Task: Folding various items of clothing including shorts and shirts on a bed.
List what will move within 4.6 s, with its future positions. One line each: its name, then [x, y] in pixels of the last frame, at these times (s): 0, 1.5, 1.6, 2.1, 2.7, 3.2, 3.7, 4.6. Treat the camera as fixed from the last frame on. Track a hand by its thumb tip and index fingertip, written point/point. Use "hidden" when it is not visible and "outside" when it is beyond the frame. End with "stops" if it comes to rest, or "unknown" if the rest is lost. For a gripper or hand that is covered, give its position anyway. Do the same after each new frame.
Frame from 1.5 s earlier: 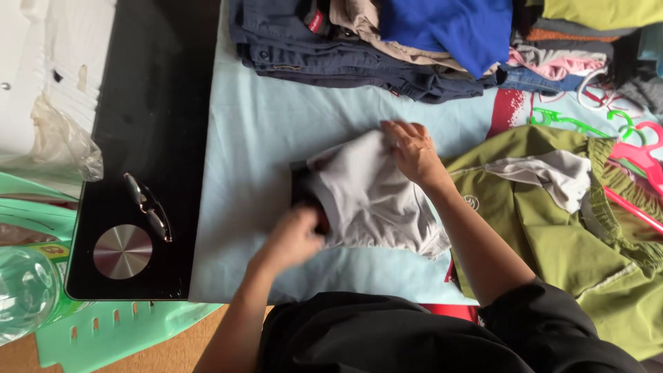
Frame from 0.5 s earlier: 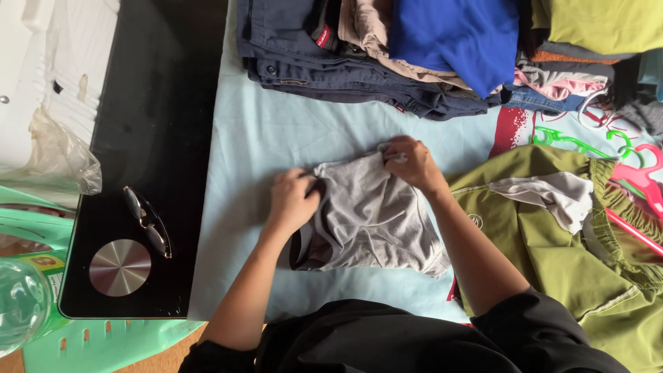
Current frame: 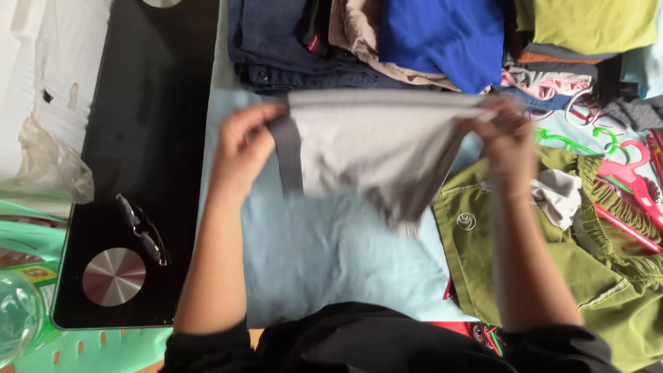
grey boxer briefs: [368, 145] [344, 211] [344, 212] [336, 214] [286, 208] [289, 207] [297, 205] [483, 169]
left hand: [277, 134]/[283, 119] [389, 241]/[390, 199] [381, 233]/[383, 200] [371, 228]/[369, 189] [266, 181]/[269, 160] [262, 185]/[245, 160] [305, 182]/[296, 154] [393, 165]/[439, 167]
right hand: [467, 127]/[473, 115] [413, 166]/[419, 159] [411, 182]/[417, 175] [390, 217]/[404, 196] [315, 221]/[302, 196] [310, 176]/[324, 173] [317, 195]/[313, 167] [497, 181]/[512, 129]

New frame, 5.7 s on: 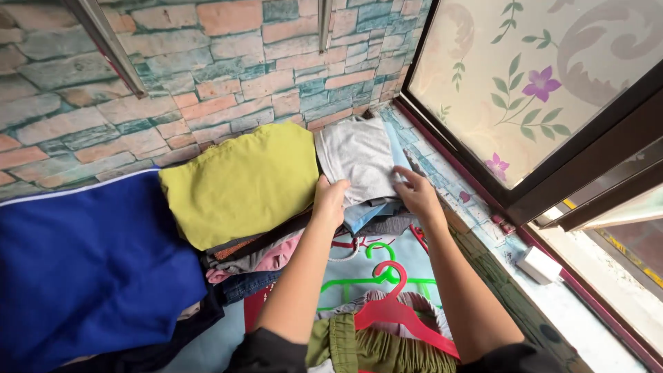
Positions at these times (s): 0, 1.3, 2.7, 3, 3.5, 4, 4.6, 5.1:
pink plastic hanger: [392, 316] [392, 316] [353, 345] [335, 357] outside outside outside outside
left hand: [349, 181]/[343, 169] [354, 330]/[338, 314] [290, 357]/[298, 326] [197, 369]/[211, 342] outside outside outside outside
right hand: [397, 187]/[397, 166] [509, 354]/[522, 322] [373, 353]/[383, 317] [369, 365]/[374, 350] outside outside outside outside/[306, 362]

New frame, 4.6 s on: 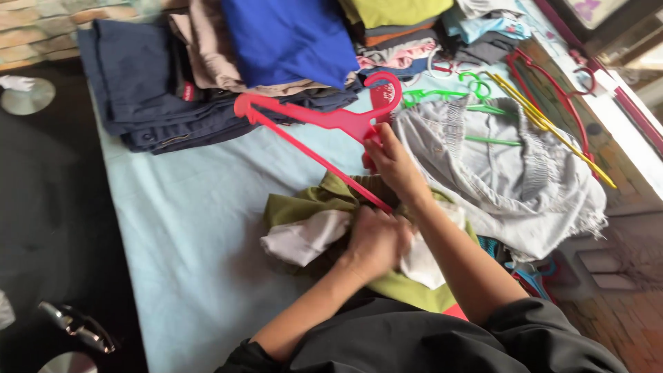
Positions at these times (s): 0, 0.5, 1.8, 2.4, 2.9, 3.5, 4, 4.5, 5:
olive green shorts: [357, 238] [361, 229] [381, 214] [316, 211] [323, 173] [317, 219] [339, 220] [330, 231] [362, 234]
pink plastic hanger: [342, 130] [445, 87] [493, 139] stops
left hand: [414, 244]/[402, 238] [434, 239]/[417, 220] [410, 253]/[410, 234] [194, 173]/[228, 170] [295, 219]/[344, 224] [230, 193]/[285, 195] [315, 238]/[332, 233] [310, 275]/[308, 272] [346, 305]/[338, 291]
right hand: [367, 142]/[368, 137] [450, 111]/[453, 105] [323, 201]/[307, 203] [375, 143]/[342, 144] [362, 136]/[336, 125] [361, 189]/[349, 184] [319, 195]/[283, 193] [386, 207]/[376, 195] [354, 202]/[339, 172]

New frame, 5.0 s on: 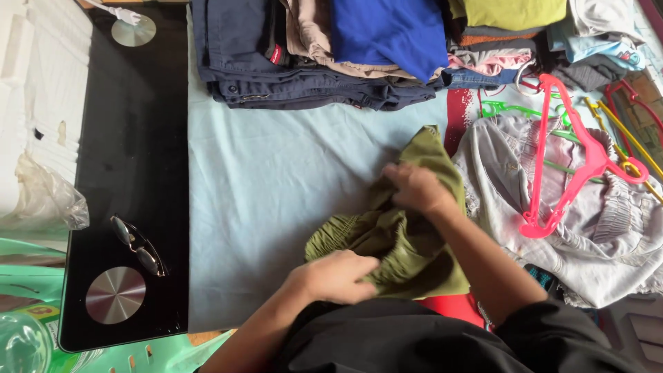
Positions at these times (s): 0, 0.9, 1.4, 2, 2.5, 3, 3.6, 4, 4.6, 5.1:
olive green shorts: [399, 228] [350, 188] [321, 199] [300, 193] [323, 194] [349, 208] [372, 206] [380, 213] [348, 188] [354, 197]
left hand: [371, 291]/[364, 276] [300, 229]/[294, 205] [261, 219]/[242, 213] [245, 160]/[241, 163] [272, 194]/[273, 180] [284, 214]/[291, 206] [340, 218]/[336, 221] [350, 182]/[356, 180] [282, 178]/[280, 185] [243, 134]/[221, 130]
right hand: [395, 196]/[387, 163] [453, 154]/[449, 140] [418, 120]/[415, 104] [399, 198]/[396, 186] [395, 166]/[393, 147] [423, 202]/[422, 195] [463, 190]/[462, 198] [446, 195]/[453, 197] [479, 160]/[471, 163] [486, 132]/[481, 126]

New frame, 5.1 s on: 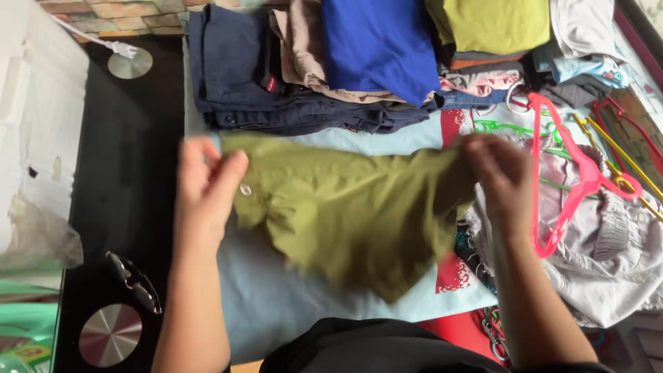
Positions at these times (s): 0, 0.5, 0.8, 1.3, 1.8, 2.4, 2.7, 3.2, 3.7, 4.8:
olive green shorts: [352, 212] [345, 222] [345, 221] [340, 226] [339, 224] [340, 223] [340, 225] [345, 226] [346, 222] [339, 209]
left hand: [239, 154]/[218, 151] [279, 270]/[253, 238] [279, 217]/[258, 208] [282, 257]/[279, 240] [266, 224]/[258, 215] [302, 188]/[308, 177] [313, 197]/[325, 194] [337, 191]/[341, 199] [300, 214]/[293, 214] [432, 262]/[430, 232]
right hand: [480, 144]/[475, 138] [443, 279]/[437, 272] [414, 218]/[423, 218] [387, 149]/[386, 156] [375, 146]/[382, 150] [324, 194]/[314, 190] [329, 196]/[321, 192] [329, 185]/[319, 176] [390, 146]/[392, 140] [442, 241]/[446, 224]

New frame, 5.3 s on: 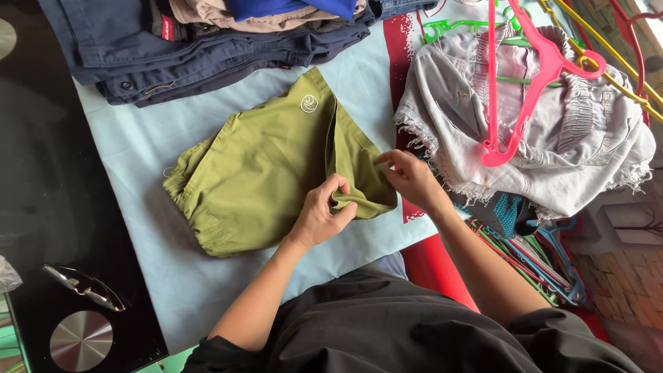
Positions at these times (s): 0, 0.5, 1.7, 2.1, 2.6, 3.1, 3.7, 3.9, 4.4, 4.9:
olive green shorts: [278, 169] [276, 169] [279, 170] [273, 169] [278, 166] [280, 166] [319, 134] [341, 133] [333, 121] [320, 129]
left hand: [352, 204]/[343, 195] [347, 205]/[337, 196] [361, 218]/[349, 175] [327, 184]/[318, 182] [294, 206]/[267, 177] [240, 215]/[215, 208] [267, 133]/[244, 94] [302, 106]/[295, 90] [304, 84]/[289, 85] [294, 145]/[283, 139]
right hand: [386, 169]/[380, 162] [379, 152]/[376, 155] [386, 180]/[377, 172] [317, 180]/[304, 155] [291, 187]/[274, 159] [282, 196]/[264, 165] [342, 156]/[343, 133] [371, 149]/[371, 137] [303, 182]/[307, 134] [326, 138]/[324, 107]

